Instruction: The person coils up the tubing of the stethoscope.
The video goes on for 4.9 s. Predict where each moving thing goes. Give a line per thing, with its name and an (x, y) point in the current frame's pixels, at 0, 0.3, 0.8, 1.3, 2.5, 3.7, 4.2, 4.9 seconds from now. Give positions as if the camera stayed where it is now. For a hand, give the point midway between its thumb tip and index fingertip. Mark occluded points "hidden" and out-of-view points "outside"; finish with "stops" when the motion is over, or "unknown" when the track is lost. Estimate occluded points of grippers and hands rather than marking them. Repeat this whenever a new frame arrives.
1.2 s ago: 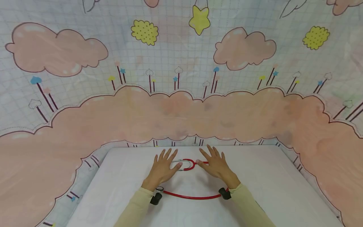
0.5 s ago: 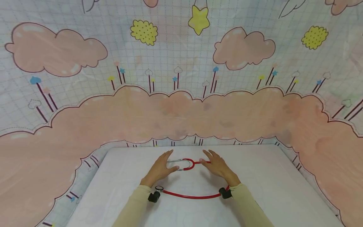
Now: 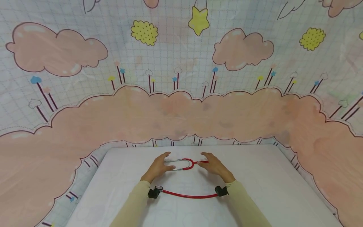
left hand: (170, 160) (169, 162) (169, 165) (167, 168) (166, 169) (167, 166) (166, 167) (169, 172)
right hand: (196, 159) (195, 161) (197, 162) (198, 162) (197, 159) (198, 160) (204, 161) (205, 165)

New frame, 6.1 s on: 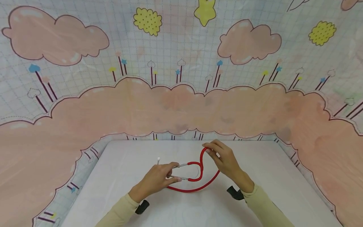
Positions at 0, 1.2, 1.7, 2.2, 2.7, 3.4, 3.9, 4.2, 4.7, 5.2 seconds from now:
red stethoscope: (201, 169) (199, 169) (195, 163) (192, 159) (185, 157) (182, 159) (181, 159) (179, 158) (183, 159) (188, 164)
left hand: (176, 174) (181, 173) (180, 165) (176, 160) (171, 156) (169, 155) (168, 156) (166, 154) (169, 156) (173, 162)
right hand: (200, 149) (186, 156) (184, 161) (186, 169) (186, 174) (187, 178) (187, 180) (189, 180) (193, 173) (193, 163)

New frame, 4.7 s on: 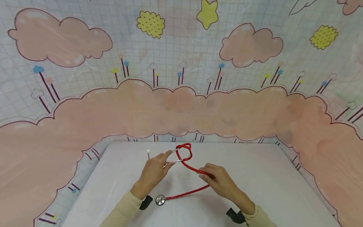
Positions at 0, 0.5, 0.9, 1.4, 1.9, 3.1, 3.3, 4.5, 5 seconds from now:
red stethoscope: (184, 161) (189, 166) (191, 167) (194, 170) (196, 174) (197, 170) (195, 165) (187, 154) (185, 153)
left hand: (170, 158) (174, 164) (177, 167) (179, 170) (181, 174) (183, 171) (181, 167) (172, 156) (170, 155)
right hand: (194, 175) (195, 165) (195, 162) (196, 161) (194, 160) (195, 157) (195, 159) (188, 167) (186, 172)

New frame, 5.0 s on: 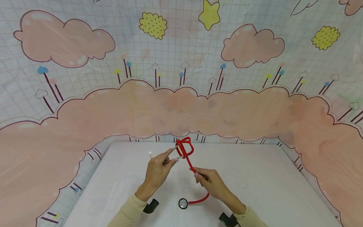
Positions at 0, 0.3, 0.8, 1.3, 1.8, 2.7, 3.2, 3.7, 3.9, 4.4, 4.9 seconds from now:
red stethoscope: (186, 153) (186, 154) (182, 153) (183, 153) (189, 159) (199, 175) (200, 177) (201, 176) (200, 174) (196, 168) (191, 159)
left hand: (172, 155) (172, 156) (168, 153) (168, 154) (176, 162) (185, 176) (186, 178) (186, 178) (185, 177) (183, 172) (178, 166)
right hand: (188, 172) (189, 174) (190, 179) (197, 176) (198, 172) (201, 163) (200, 162) (199, 162) (197, 162) stops

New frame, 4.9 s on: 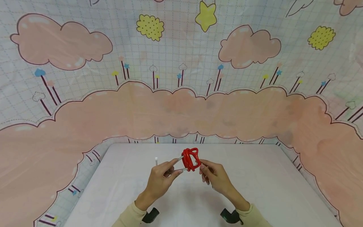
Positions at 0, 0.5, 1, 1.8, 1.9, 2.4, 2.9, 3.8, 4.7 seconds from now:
right hand: (194, 165) (193, 170) (191, 177) (188, 185) (187, 184) (186, 187) (184, 190) (195, 177) (195, 173)

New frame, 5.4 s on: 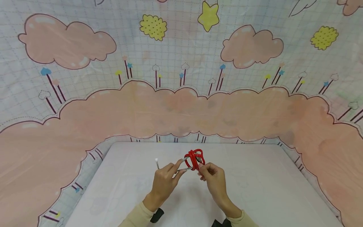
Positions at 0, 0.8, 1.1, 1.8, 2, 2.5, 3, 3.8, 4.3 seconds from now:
right hand: (195, 167) (196, 168) (198, 168) (201, 163) (199, 160) (197, 160) (197, 158) (196, 158) (196, 162)

